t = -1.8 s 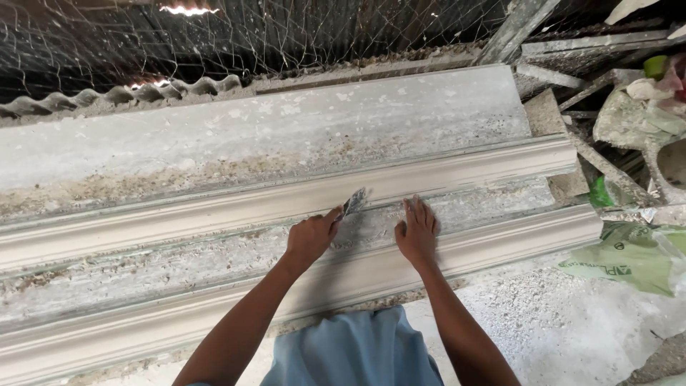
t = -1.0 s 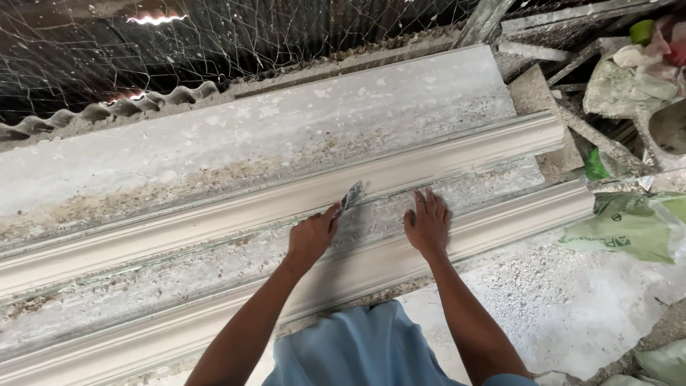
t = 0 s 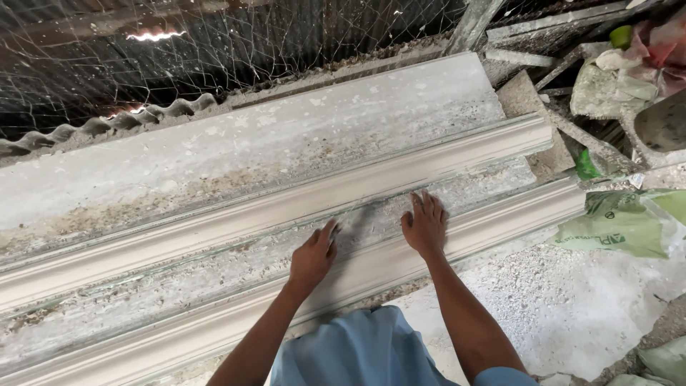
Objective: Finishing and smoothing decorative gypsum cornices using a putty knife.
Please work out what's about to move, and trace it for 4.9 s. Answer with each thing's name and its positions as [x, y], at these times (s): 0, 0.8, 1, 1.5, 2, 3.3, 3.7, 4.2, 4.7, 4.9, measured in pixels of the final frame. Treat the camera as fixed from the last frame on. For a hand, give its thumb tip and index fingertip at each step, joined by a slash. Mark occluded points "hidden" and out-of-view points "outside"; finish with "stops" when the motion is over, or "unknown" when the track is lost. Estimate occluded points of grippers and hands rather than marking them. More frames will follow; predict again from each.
metal putty knife: [336, 228] [319, 249] [320, 253] [339, 265] [394, 232] [408, 212] [429, 204] [439, 200] [434, 204] [441, 202]
left hand: [332, 245]/[333, 222] [308, 277]/[306, 259] [310, 282]/[307, 265] [335, 285]/[332, 269] [390, 254]/[386, 239] [398, 231]/[395, 222] [416, 223]/[415, 213] [431, 221]/[429, 210] [426, 224]/[424, 212] [432, 221]/[430, 210]
right hand: [407, 213]/[413, 193] [383, 251]/[389, 233] [384, 256]/[390, 238] [455, 248]/[454, 227] [491, 206]/[493, 184] stops

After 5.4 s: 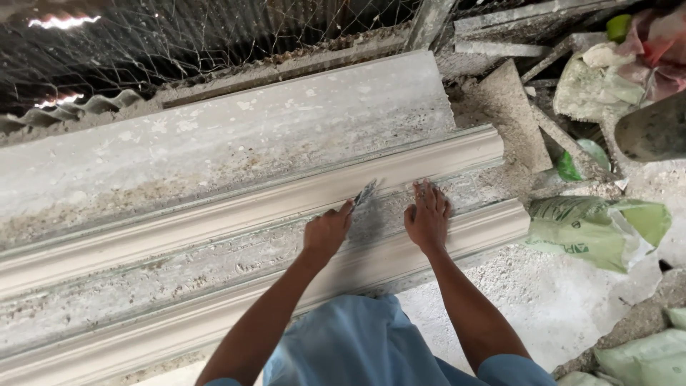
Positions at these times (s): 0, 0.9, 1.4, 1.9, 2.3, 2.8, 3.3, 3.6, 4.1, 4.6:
metal putty knife: [361, 196] [397, 207] [398, 215] [403, 216] [398, 223] [400, 221] [405, 222] [403, 219] [417, 217] [424, 218]
left hand: [347, 217]/[349, 205] [385, 223]/[383, 212] [390, 231]/[385, 222] [394, 233]/[390, 222] [386, 242]/[383, 231] [393, 237]/[390, 226] [396, 237]/[393, 228] [396, 237]/[393, 226] [408, 236]/[405, 226] [415, 237]/[411, 227]
right hand: [411, 206]/[415, 183] [462, 217]/[464, 193] [484, 217]/[484, 193] [486, 220]/[489, 195] [487, 219]/[489, 194] [488, 219]/[491, 195] [489, 218]/[493, 194] [489, 218]/[491, 195] [487, 219]/[488, 195] [484, 221]/[486, 197]

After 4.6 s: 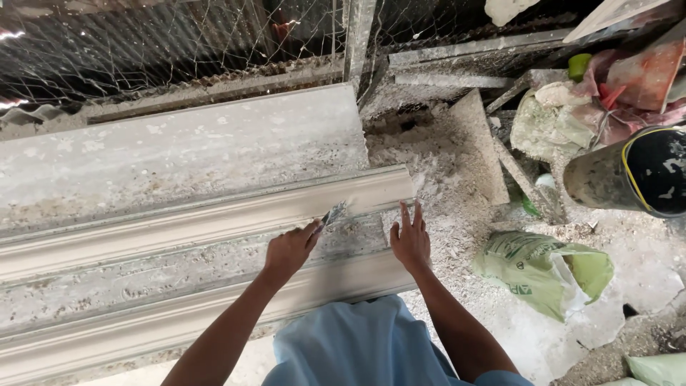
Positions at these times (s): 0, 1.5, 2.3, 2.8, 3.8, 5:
metal putty knife: [328, 218] [348, 218] [351, 216] [369, 214] [376, 211] [394, 206]
left hand: [314, 236]/[315, 226] [336, 233]/[338, 222] [343, 233]/[343, 222] [360, 229]/[359, 219] [367, 228]/[366, 217] [383, 220]/[383, 211]

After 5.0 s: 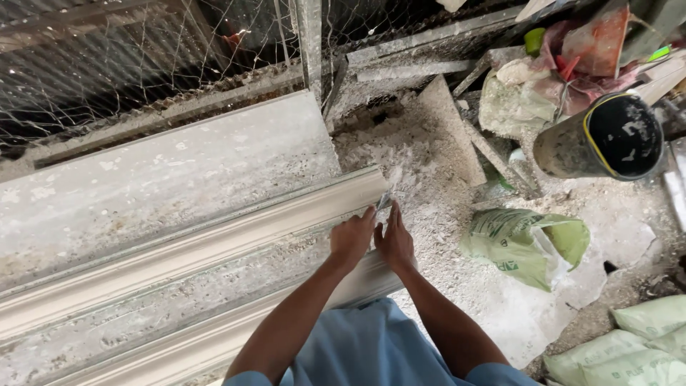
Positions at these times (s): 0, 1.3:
metal putty knife: [381, 205] [273, 185]
left hand: [370, 220]/[369, 211] [260, 220]/[261, 197]
right hand: [381, 228]/[397, 203] [386, 214]/[403, 192]

